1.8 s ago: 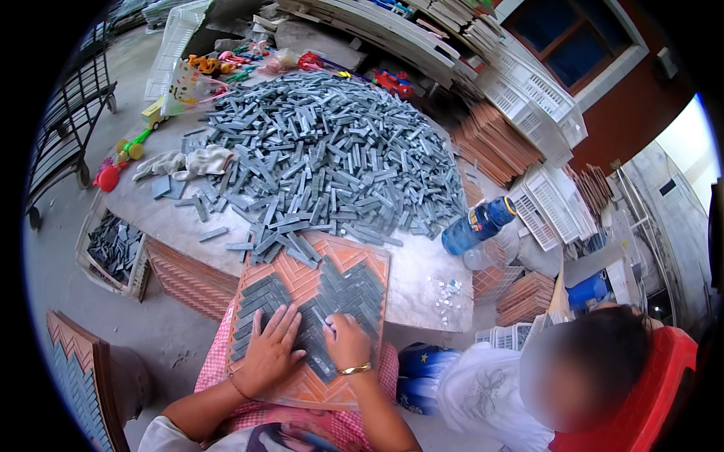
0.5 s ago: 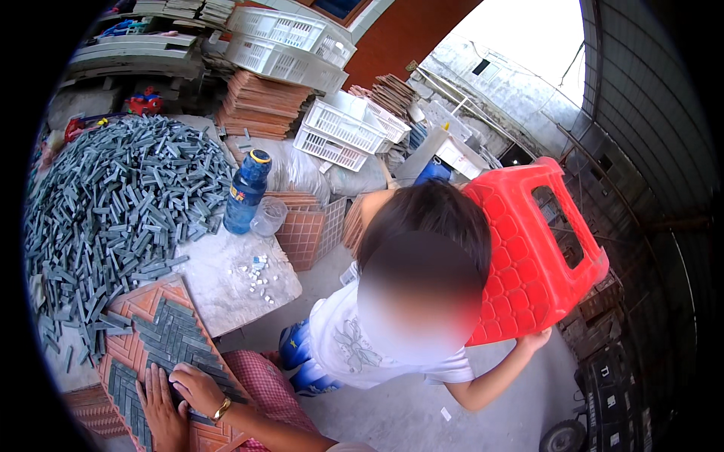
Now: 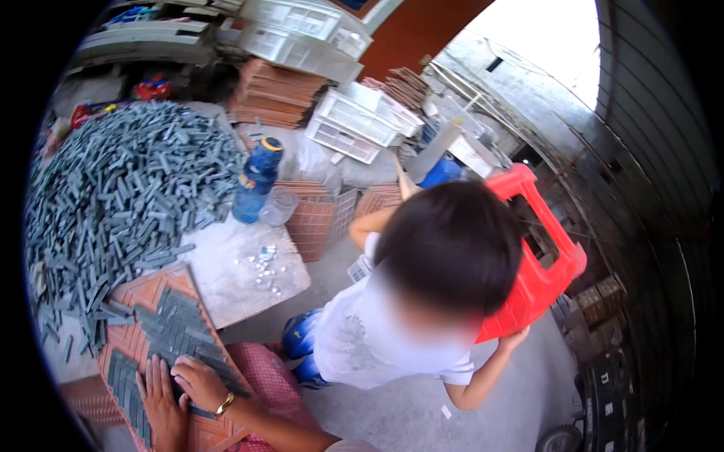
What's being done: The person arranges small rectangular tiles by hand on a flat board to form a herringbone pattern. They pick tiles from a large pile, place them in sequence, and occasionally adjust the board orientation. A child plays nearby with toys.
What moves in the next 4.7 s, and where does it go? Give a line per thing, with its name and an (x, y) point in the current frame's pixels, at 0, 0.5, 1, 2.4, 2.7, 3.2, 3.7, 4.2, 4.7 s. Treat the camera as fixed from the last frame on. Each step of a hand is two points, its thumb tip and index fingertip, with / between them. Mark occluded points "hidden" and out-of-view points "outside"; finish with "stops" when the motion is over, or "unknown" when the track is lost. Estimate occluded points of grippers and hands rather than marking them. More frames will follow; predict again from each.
small gray rectangular tile: hidden (156, 326) (142, 321) (163, 341) hidden hidden hidden hidden hidden
small gray rectangular tile: hidden hidden hidden (131, 303) (133, 313) (152, 341) hidden hidden hidden
small gray rectangular tile: hidden hidden hidden hidden hidden (130, 304) (130, 304) (147, 293) (151, 336)
left hand: (185, 394)/(160, 362) (202, 396)/(176, 365) (205, 392)/(178, 361) (190, 390)/(159, 360) stops
right hand: (180, 376)/(178, 369) (151, 328)/(148, 322) (152, 322)/(147, 315) (158, 337)/(155, 331) (141, 322)/(141, 311) (163, 331)/(153, 325) (152, 318)/(148, 311) (147, 299)/(148, 294) (155, 321)/(152, 320)

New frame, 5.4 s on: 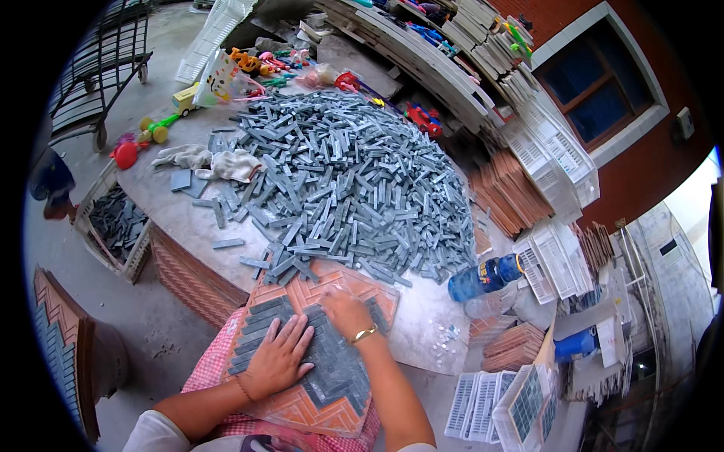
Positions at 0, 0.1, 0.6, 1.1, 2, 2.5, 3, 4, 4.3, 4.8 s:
small gray rectangular tile: hidden hidden (306, 273) (313, 275) (346, 299) hidden hidden hidden hidden hidden
small gray rectangular tile: hidden hidden hidden hidden hidden hidden hidden hidden (273, 258) (290, 301)
left hand: (312, 367)/(310, 329) (312, 365)/(311, 327) (275, 331)/(279, 321) (98, 236)/(100, 238) (300, 319)/(299, 311) (303, 302)/(295, 294) (283, 291)/(277, 284) (293, 293)/(288, 287) (272, 274)/(268, 263) (279, 293)/(291, 294)
right hand: (323, 308)/(323, 300) (325, 307)/(326, 300) (294, 325)/(292, 321) (319, 285)/(321, 275) (350, 309)/(350, 301) (362, 374)/(363, 369) (363, 379)/(365, 375) (361, 387)/(364, 383) stops

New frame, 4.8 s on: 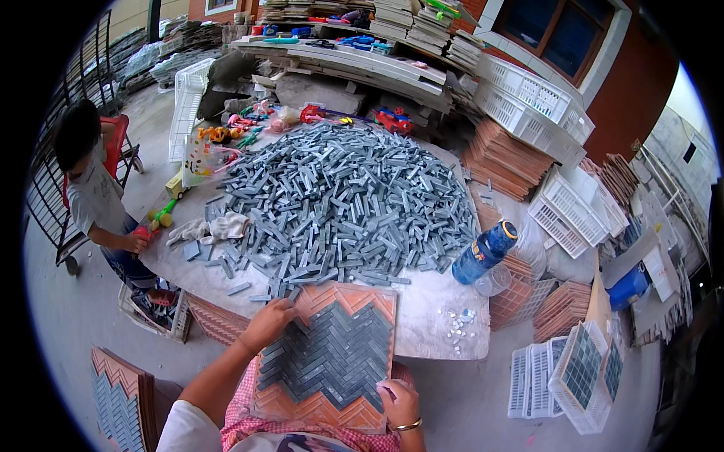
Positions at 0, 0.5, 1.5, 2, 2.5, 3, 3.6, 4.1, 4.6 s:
small gray rectangular tile: hidden hidden hidden hidden (318, 292) (312, 294) (307, 301) stops
left hand: (289, 318)/(300, 317) (295, 317)/(305, 318) (291, 309)/(280, 289) (279, 316)/(273, 309) (283, 307)/(275, 299) (291, 331)/(292, 321) (295, 349)/(293, 327) (302, 353)/(302, 334) (307, 353)/(307, 332)
right hand: (379, 388)/(381, 384) (339, 361)/(339, 353) (313, 326)/(316, 319) (306, 305)/(317, 302) (309, 295)/(322, 288) (308, 289)/(316, 278) (317, 315)/(311, 305) (317, 322)/(312, 314) (318, 316)/(321, 308)

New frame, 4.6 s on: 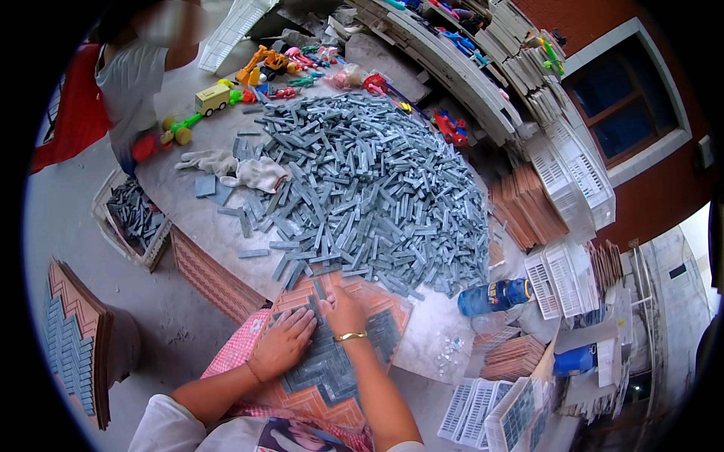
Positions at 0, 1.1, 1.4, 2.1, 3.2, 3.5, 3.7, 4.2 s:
small gray rectangular tile: hidden hidden hidden hidden hidden (295, 279) (292, 277) (265, 288)
left hand: (309, 341)/(315, 320) (310, 342)/(316, 319) (310, 341)/(314, 319) (308, 340)/(315, 318) (309, 344)/(314, 330) (289, 297)/(285, 287) (292, 291)/(285, 281) (257, 295)/(254, 290)
right hand: (325, 302)/(330, 295) (332, 302)/(338, 296) (335, 306)/(343, 295) (339, 303)/(343, 300) (293, 270)/(315, 259) (301, 273)/(319, 261) (302, 272)/(316, 261) (312, 283)/(315, 274)

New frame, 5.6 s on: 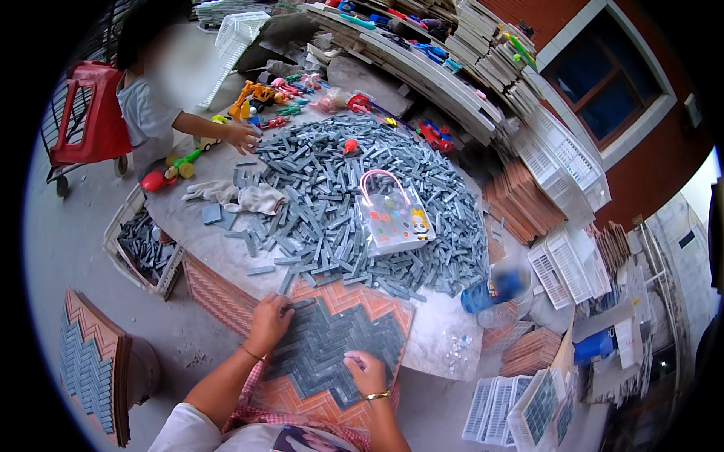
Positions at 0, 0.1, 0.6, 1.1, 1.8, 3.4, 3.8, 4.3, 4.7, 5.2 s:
small gray rectangular tile: hidden hidden hidden (297, 277) (298, 291) (303, 288) hidden hidden hidden hidden
small gray rectangular tile: hidden hidden hidden hidden hidden hidden hidden (322, 262) (308, 299) (303, 288)
left hand: (291, 311)/(289, 304) (289, 310)/(287, 304) (295, 296)/(293, 292) (307, 284)/(309, 278) (290, 293)/(294, 288) (306, 303)/(305, 287) (310, 279)/(308, 272) (317, 278)/(320, 271) (312, 307)/(310, 297) (294, 294)/(293, 286)
right hand: (345, 360)/(346, 355) (348, 364)/(349, 358) (349, 366)/(352, 359) (353, 377)/(356, 370) (346, 376)/(350, 369) (345, 382)/(349, 375) (348, 385)/(351, 378) (348, 385)/(351, 378) (345, 382)/(349, 376) (342, 382)/(345, 375)

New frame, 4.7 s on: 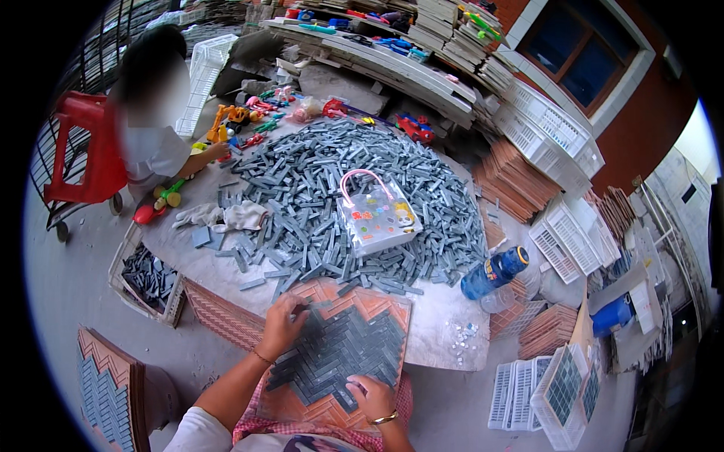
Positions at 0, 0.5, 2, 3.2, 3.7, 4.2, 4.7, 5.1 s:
left hand: (306, 315)/(302, 305) (288, 304)/(286, 296) (318, 332)/(305, 299) (333, 342)/(325, 309) (330, 343)/(325, 310) (351, 336)/(350, 300) (346, 344)/(346, 307) (337, 364)/(335, 328)
right hand: (348, 385)/(351, 379) (345, 385)/(348, 379) (323, 301)/(320, 292) (355, 302)/(354, 292) (342, 304)/(342, 299) (390, 332)/(388, 329) (403, 351)/(409, 339) (397, 335)/(402, 326)

